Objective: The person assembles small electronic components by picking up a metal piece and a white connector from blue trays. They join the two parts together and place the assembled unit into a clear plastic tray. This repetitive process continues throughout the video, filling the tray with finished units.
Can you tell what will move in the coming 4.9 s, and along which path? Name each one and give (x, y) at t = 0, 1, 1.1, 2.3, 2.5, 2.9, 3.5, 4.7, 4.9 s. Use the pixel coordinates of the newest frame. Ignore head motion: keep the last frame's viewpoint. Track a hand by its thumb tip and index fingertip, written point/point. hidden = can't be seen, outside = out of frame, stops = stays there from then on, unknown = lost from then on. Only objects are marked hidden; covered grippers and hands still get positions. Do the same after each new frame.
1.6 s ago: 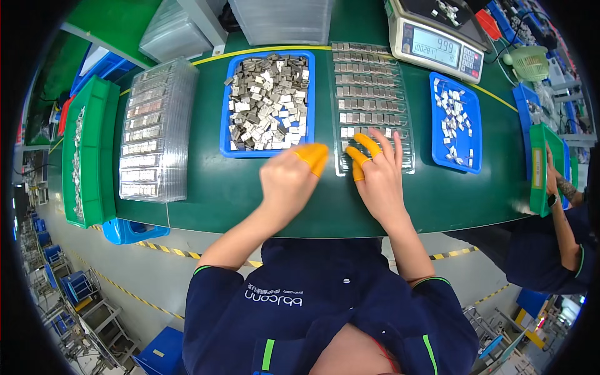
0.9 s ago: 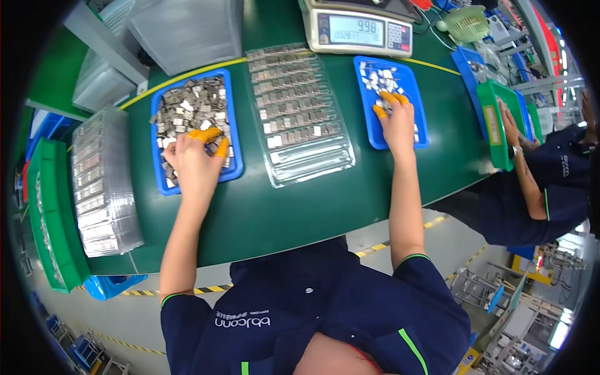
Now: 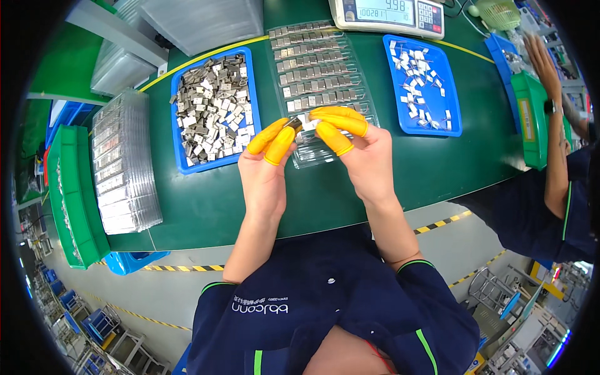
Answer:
small metal shell: (293, 124) (315, 188) (315, 194) (306, 134) stops
white wired connector: (309, 125) (327, 191) (323, 196) hidden hidden hidden hidden hidden hidden
small metal shell: hidden hidden hidden hidden hidden (232, 123) (299, 140) (320, 167) (325, 182)
white wired connector: hidden hidden hidden hidden hidden hidden (319, 135) (329, 168) (333, 183)
left hand: (283, 139)/(282, 119) (312, 196)/(309, 180) (313, 202)/(311, 186) (233, 144)/(223, 135) (236, 144)/(231, 133) (240, 132)/(232, 113) (294, 147)/(293, 137) (316, 173)/(315, 160) (317, 185)/(320, 173)
right hand: (322, 131)/(318, 112) (329, 197)/(319, 172) (328, 206)/(315, 183) (351, 126)/(353, 114) (417, 102)/(424, 90) (410, 102)/(415, 92) (328, 139)/(327, 122) (338, 171)/(335, 159) (337, 187)/(332, 176)

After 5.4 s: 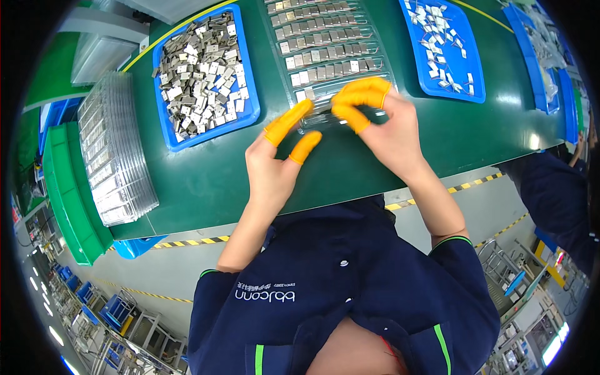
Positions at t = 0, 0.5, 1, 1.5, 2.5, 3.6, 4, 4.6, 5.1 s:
small metal shell: (322, 107) (315, 91) stops
small metal shell: hidden hidden hidden hidden (237, 98) (303, 108) (316, 114) (315, 114) (335, 147)
white wired connector: hidden hidden hidden hidden (304, 90) (321, 108) (331, 114) (330, 118) (343, 152)
left hand: (313, 137)/(305, 110) (316, 138)/(312, 103) (207, 122)/(197, 108) (220, 84)/(207, 78) (222, 114)/(229, 89) (292, 120)/(290, 102) (306, 125)/(299, 107) (306, 126)/(300, 109) (322, 150)/(323, 133)
right hand: (343, 115)/(343, 102) (336, 105)/(332, 94) (436, 65)/(441, 53) (437, 57)/(443, 52) (316, 102)/(321, 80) (334, 115)/(333, 95) (343, 121)/(341, 102) (341, 125)/(339, 107) (341, 156)/(335, 134)

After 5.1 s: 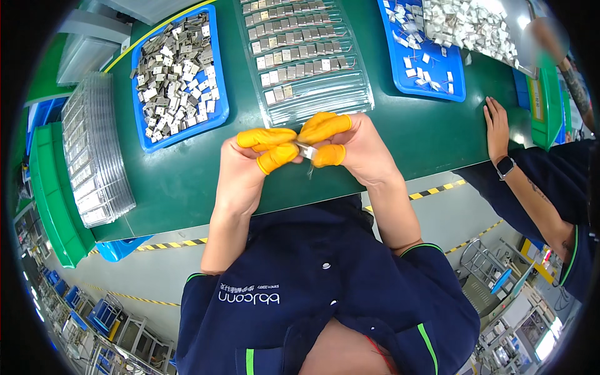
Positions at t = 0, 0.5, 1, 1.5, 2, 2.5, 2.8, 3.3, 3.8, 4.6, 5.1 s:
small metal shell: (301, 147) (302, 102) (298, 90) stops
small metal shell: hidden hidden hidden hidden hidden hidden hidden (209, 81) (264, 98) (292, 115) (301, 128)
white wired connector: hidden hidden hidden hidden hidden hidden hidden (413, 46) (280, 104) (307, 119) (310, 132)
left hand: (289, 150)/(290, 133) (283, 131)/(275, 110) (297, 138)/(290, 103) (294, 138)/(289, 104) (290, 136)/(286, 102) (205, 115)/(194, 99) (210, 90)/(198, 84) (211, 92)/(204, 85) (253, 110)/(252, 90) (284, 125)/(279, 107) (291, 138)/(290, 121)
right hand: (307, 155)/(302, 133) (315, 113)/(315, 99) (317, 107)/(312, 97) (311, 109)/(310, 95) (334, 89)/(334, 74) (411, 59)/(416, 50) (428, 58)/(436, 49) (412, 59)/(417, 45) (297, 112)/(294, 94) (324, 130)/(324, 112) (326, 141)/(322, 118)

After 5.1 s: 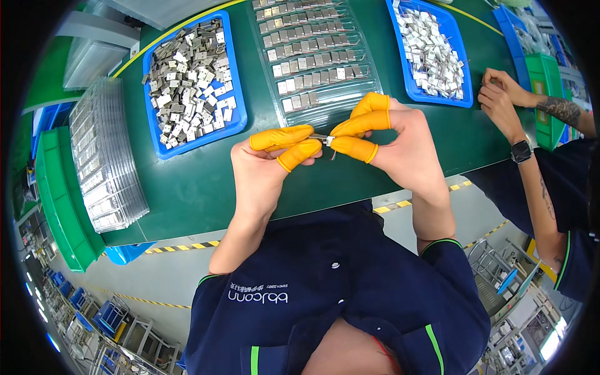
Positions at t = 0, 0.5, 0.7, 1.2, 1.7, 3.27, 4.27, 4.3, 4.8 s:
small metal shell: (319, 137) (319, 139) (330, 92) (320, 94) stops
small metal shell: hidden hidden hidden hidden hidden (209, 92) (310, 122) (310, 123) (321, 132)
white wired connector: hidden hidden hidden hidden hidden hidden (316, 126) (316, 127) (330, 132)
left hand: (310, 147)/(308, 130) (312, 145)/(316, 132) (255, 125)/(259, 108) (216, 120)/(207, 105) (212, 111)/(201, 101) (207, 100)/(199, 90) (299, 135)/(292, 115) (299, 136)/(293, 116) (312, 143)/(310, 125)
right hand: (344, 150)/(341, 128) (330, 145)/(329, 131) (343, 103)/(346, 94) (368, 86)/(370, 75) (419, 77)/(431, 71) (418, 55)/(423, 46) (334, 127)/(334, 111) (333, 129)/(333, 112) (341, 137)/(339, 114)

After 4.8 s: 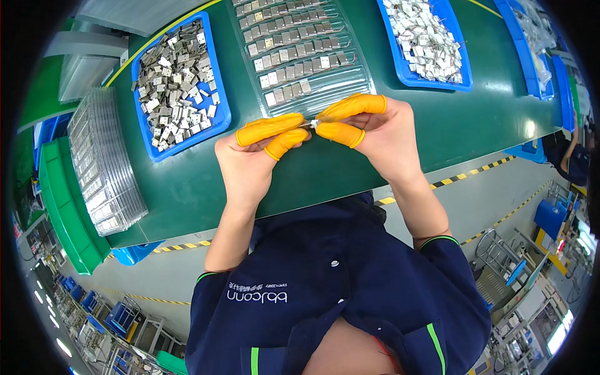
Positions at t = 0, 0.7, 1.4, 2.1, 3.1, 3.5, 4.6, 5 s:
small metal shell: (307, 125) (317, 92) (314, 84) stops
small metal shell: hidden hidden hidden hidden (295, 110) (290, 109) (315, 152) (298, 112)
white wired connector: hidden hidden hidden (427, 31) (297, 95) (292, 103) (318, 154) (301, 114)
left hand: (297, 136)/(294, 118) (262, 123)/(257, 104) (182, 123)/(172, 109) (206, 99)/(199, 86) (284, 123)/(281, 106) (279, 119)/(276, 98) (301, 159)/(305, 141) (293, 128)/(287, 110)
right hand: (326, 128)/(323, 105) (333, 100)/(333, 89) (404, 38)/(407, 27) (430, 31)/(432, 22) (308, 105)/(308, 85) (306, 110)/(304, 93) (317, 154)/(307, 138) (314, 128)/(316, 112)

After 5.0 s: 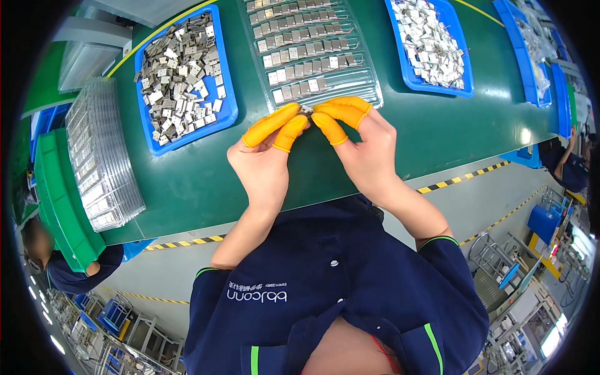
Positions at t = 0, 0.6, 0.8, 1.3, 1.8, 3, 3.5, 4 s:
small metal shell: (305, 110) (298, 109) (312, 108) (331, 81) stops
small metal shell: hidden hidden hidden hidden hidden (224, 90) (310, 91) (326, 120)
white wired connector: hidden hidden hidden hidden hidden hidden (329, 89) (338, 121)
left hand: (301, 125)/(295, 108) (289, 117)/(280, 100) (305, 120)/(299, 103) (293, 143)/(296, 123) (253, 138)/(251, 120) (216, 99)/(206, 89) (302, 107)/(294, 83) (319, 132)/(316, 111)
right hand: (321, 127)/(324, 110) (327, 129)/(333, 109) (330, 122)/(333, 104) (346, 94)/(345, 83) (385, 62)/(386, 48) (420, 55)/(424, 45) (348, 95)/(349, 73) (352, 126)/(350, 107)

